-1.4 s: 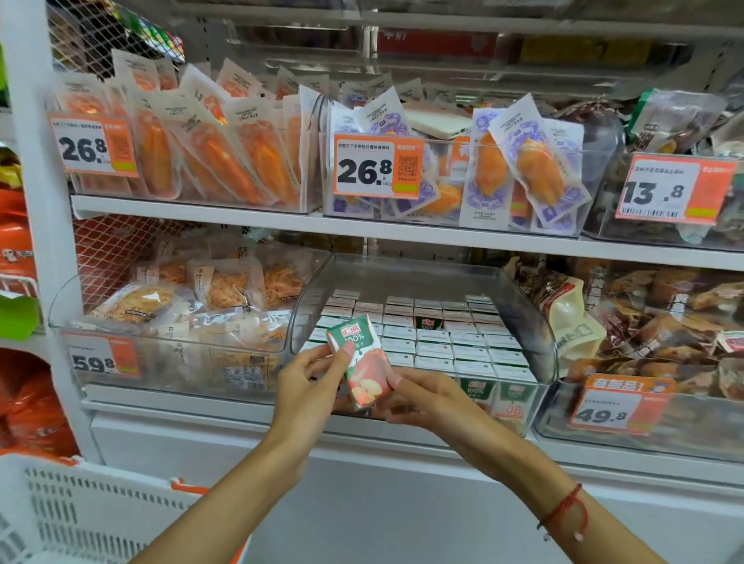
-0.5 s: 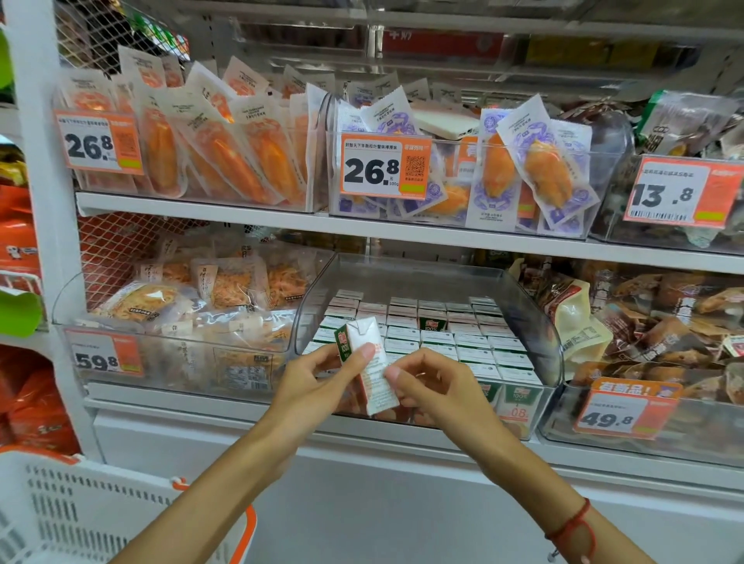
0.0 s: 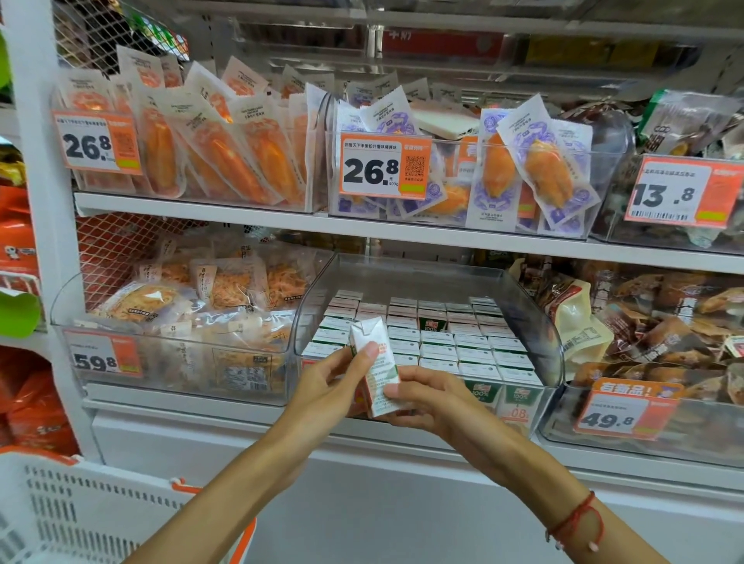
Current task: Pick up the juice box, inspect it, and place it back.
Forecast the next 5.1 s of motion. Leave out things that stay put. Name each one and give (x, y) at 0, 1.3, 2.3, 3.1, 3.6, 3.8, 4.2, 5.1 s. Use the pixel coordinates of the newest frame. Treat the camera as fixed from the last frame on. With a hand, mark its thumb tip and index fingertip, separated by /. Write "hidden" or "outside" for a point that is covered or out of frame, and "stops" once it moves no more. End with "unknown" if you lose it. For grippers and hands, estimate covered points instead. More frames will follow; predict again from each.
green and white apple juice box: (374, 366) (380, 376) (382, 363) (372, 341) (382, 346) (377, 350) (390, 371) (407, 369)
left hand: (371, 348)/(384, 349) (381, 361)/(367, 358) (391, 367)/(372, 331) (362, 349)/(352, 312) (379, 355)/(356, 291) (371, 358)/(358, 318) (387, 351)/(397, 367) (385, 336)/(391, 383)
right hand: (380, 393)/(370, 383) (371, 395)/(391, 363) (404, 363)/(392, 331) (395, 376)/(392, 338) (409, 363)/(406, 320) (406, 372)/(394, 335) (413, 350)/(401, 357) (392, 388)/(406, 350)

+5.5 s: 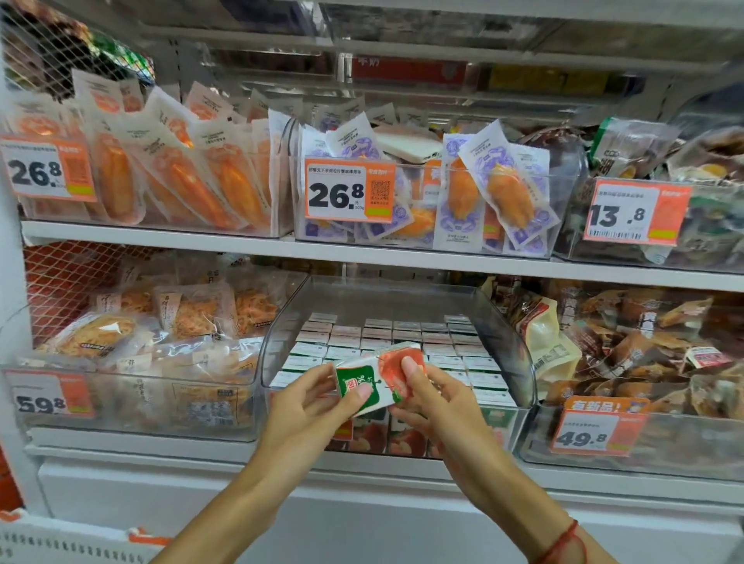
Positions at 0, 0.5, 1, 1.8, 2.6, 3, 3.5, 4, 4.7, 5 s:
green and white apple juice box: (379, 378) (381, 324) (395, 328) (385, 345) stops
green and white apple juice box: (377, 334) (377, 334) (377, 334) (377, 334) (398, 332) (389, 310) (369, 434) (360, 418) (349, 403) (354, 399)
left hand: (369, 392)/(353, 370) (383, 326)/(363, 302) (403, 326)/(405, 298) (401, 334)/(410, 333) (406, 329)/(400, 316) (379, 282)/(377, 285) (360, 384)/(369, 389) (345, 398)/(354, 400) (334, 387)/(347, 385) (350, 384)/(354, 395)
right hand: (401, 362)/(383, 366) (447, 370)/(433, 360) (435, 391)/(434, 387) (431, 398)/(440, 391) (430, 399)/(437, 392) (432, 390)/(433, 388) (370, 373)/(355, 403) (370, 394)/(362, 391) (357, 417)/(351, 409) (341, 440)/(368, 410)

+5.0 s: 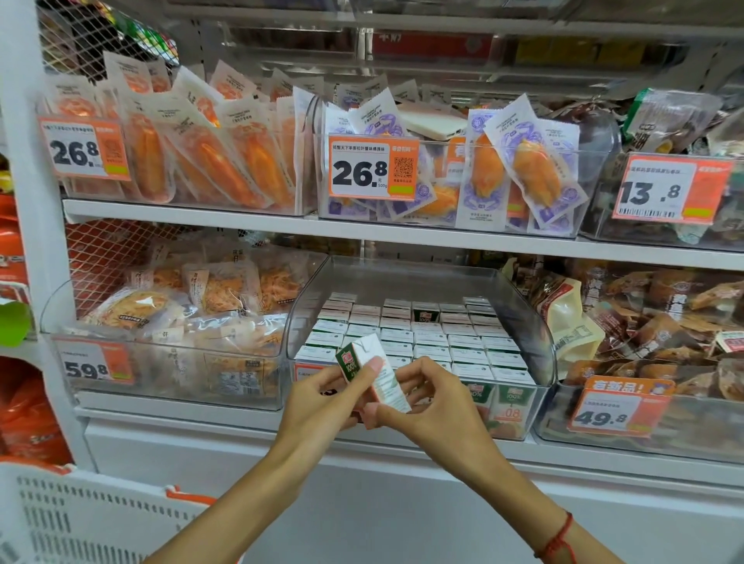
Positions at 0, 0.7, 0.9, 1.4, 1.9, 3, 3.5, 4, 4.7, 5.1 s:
green and white apple juice box: (373, 376) (363, 364) (374, 367) (372, 368) (365, 372) (375, 366) (388, 362) (373, 375) (387, 378) (398, 388)
left hand: (372, 358)/(376, 368) (354, 345)/(368, 345) (356, 354)/(367, 361) (359, 361)/(368, 348) (375, 359)/(375, 361) (369, 375)/(362, 335) (373, 390)/(376, 341) (364, 376)/(354, 331) (375, 349)/(390, 365) (392, 380)/(396, 387)
right hand: (363, 410)/(390, 383) (373, 395)/(359, 379) (373, 402)/(391, 365) (386, 381)/(371, 373) (347, 408)/(378, 374) (397, 378)/(404, 320) (398, 388)/(403, 347) (386, 414)/(383, 343) (406, 353)/(392, 370) (408, 348)/(425, 380)

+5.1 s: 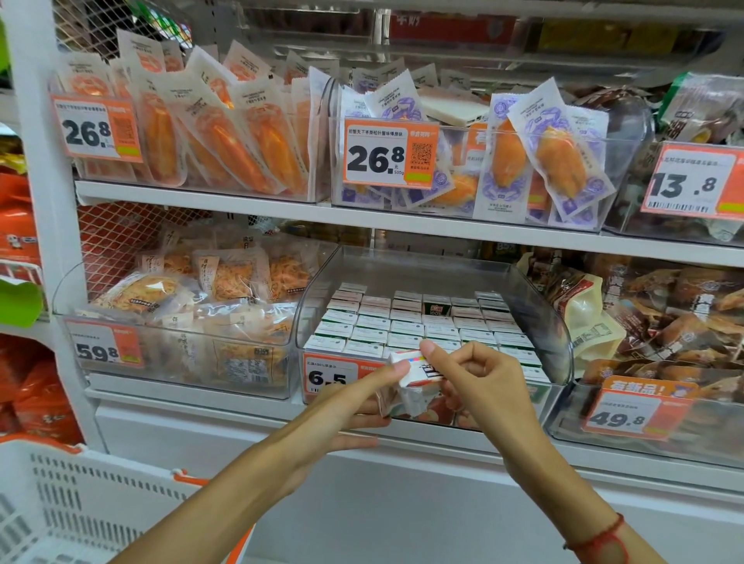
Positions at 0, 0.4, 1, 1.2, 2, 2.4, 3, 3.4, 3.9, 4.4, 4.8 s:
green and white apple juice box: (410, 381) (390, 362) (400, 342) (397, 344) (405, 355) (420, 305) (419, 300) (422, 310) (414, 310) stops
green and white apple juice box: (407, 295) (407, 295) (407, 295) (407, 295) (407, 295) (407, 295) (407, 295) (407, 295) (407, 295) (407, 295) (423, 301)
left hand: (406, 372)/(408, 380) (398, 364)/(393, 346) (389, 359)/(397, 353) (392, 362)/(385, 337) (386, 321)/(400, 340) (430, 298)/(421, 267) (440, 302)/(440, 275) (439, 313)/(444, 303) (436, 305)/(444, 305) (439, 307)/(444, 298) (437, 294)/(442, 282)
right hand: (422, 341)/(438, 374) (406, 392)/(400, 337) (417, 359)/(412, 351) (406, 374)/(427, 324) (442, 372)/(428, 340) (474, 352)/(478, 341) (488, 350)/(481, 361) (480, 350)/(479, 359) (462, 368)/(473, 360) stops

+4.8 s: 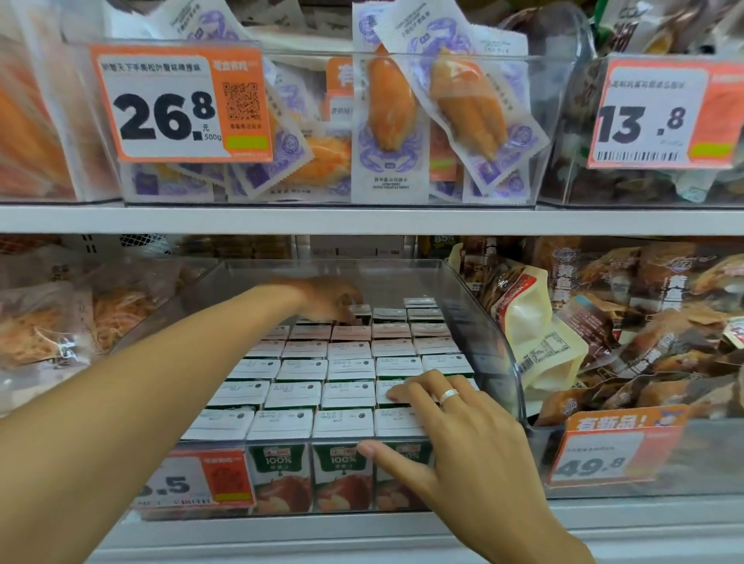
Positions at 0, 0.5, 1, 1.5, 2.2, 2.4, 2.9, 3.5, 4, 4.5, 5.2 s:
green and white apple juice box: (355, 312) (303, 309) (277, 373) (292, 380) (303, 427) (290, 427) (276, 405) (276, 438) (266, 406) (265, 395) (247, 405)
green and white apple juice box: (388, 314) (388, 314) (374, 320) (360, 332) (302, 358) stops
left hand: (353, 309)/(360, 291) (251, 288)/(246, 264) (155, 381)/(148, 352) (159, 384)/(176, 362) (182, 456)/(210, 436) (170, 452)/(211, 444) (157, 426)/(167, 444) (169, 462)/(203, 431) (136, 430)/(175, 431) (138, 440)/(180, 410) (101, 478)/(188, 433)
right hand: (362, 435)/(390, 411) (371, 452)/(384, 397) (349, 338)/(345, 325) (342, 351)/(342, 349) (224, 431)/(219, 463) (222, 461)/(219, 444) (188, 514)/(208, 426) (204, 463)/(207, 459) (163, 534)/(222, 447) (209, 478)/(211, 454) outside/(182, 483)

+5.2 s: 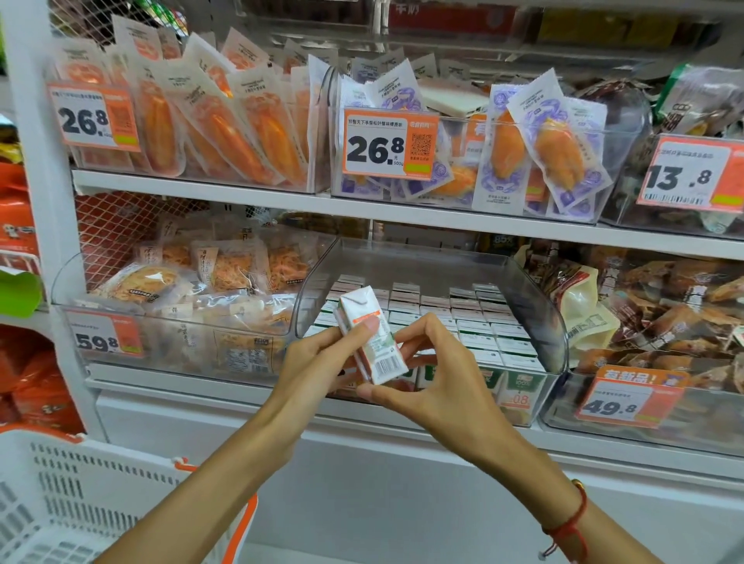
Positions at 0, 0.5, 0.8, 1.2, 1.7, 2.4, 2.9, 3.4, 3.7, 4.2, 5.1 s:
green and white apple juice box: (371, 336) (386, 333) (388, 342) (373, 343) (377, 352) (385, 358) (391, 336) (392, 359) (395, 342) (400, 340) (397, 319)
left hand: (375, 328)/(385, 326) (394, 365)/(381, 296) (397, 371)/(393, 311) (376, 338)/(362, 299) (372, 330)/(371, 328) (382, 340)/(383, 341) (379, 332)/(383, 331) (377, 339)/(377, 357) (391, 339)/(366, 302) (397, 362)/(387, 323) (394, 334)/(392, 290)
right hand: (358, 387)/(389, 346) (416, 324)/(400, 306) (419, 337)/(408, 314) (391, 376)/(381, 321) (396, 361)/(383, 337) (401, 345)/(389, 338) (393, 347)/(404, 328) (412, 335)/(401, 354) (412, 342)/(402, 321) (402, 365)/(413, 320) (410, 332)/(403, 292)

